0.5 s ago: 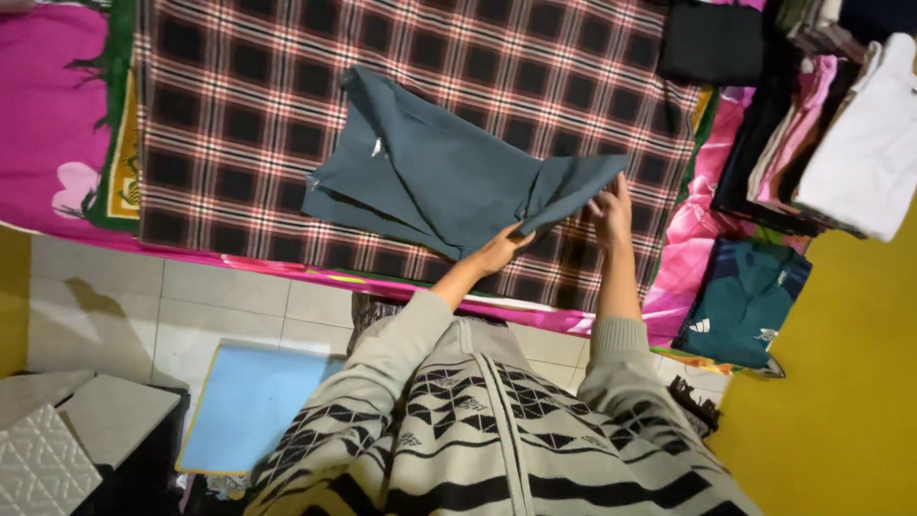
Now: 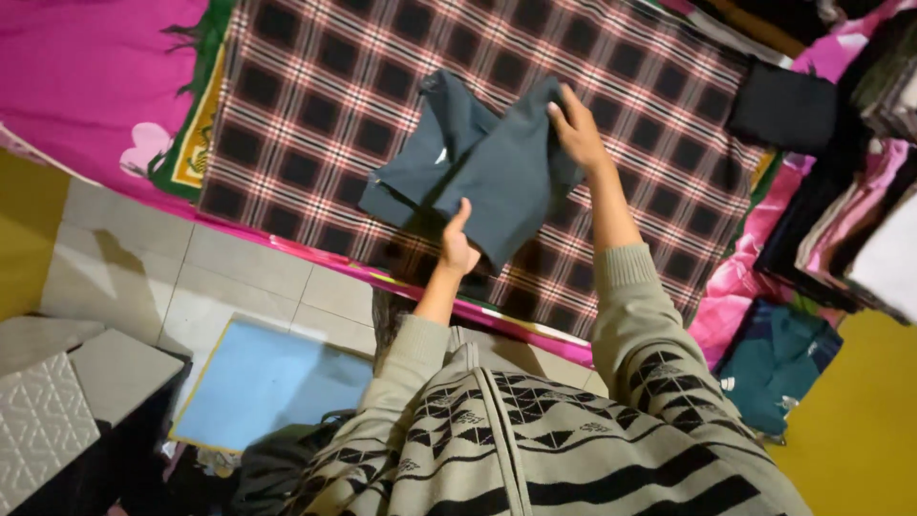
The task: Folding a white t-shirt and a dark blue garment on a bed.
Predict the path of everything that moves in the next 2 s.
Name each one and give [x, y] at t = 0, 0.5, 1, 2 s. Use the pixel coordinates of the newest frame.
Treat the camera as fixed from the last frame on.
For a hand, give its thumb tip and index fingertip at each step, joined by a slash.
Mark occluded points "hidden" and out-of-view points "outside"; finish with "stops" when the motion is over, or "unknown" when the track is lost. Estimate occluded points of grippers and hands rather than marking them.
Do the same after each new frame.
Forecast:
dark blue-gray garment: [484, 169] [453, 156] [455, 157] [526, 217]
left hand: [466, 200]/[492, 191] [399, 182]/[395, 184] [405, 198]/[376, 210] [487, 209]/[473, 180]
right hand: [548, 106]/[552, 81] [436, 72]/[441, 59] [468, 102]/[483, 77] [579, 217]/[583, 196]

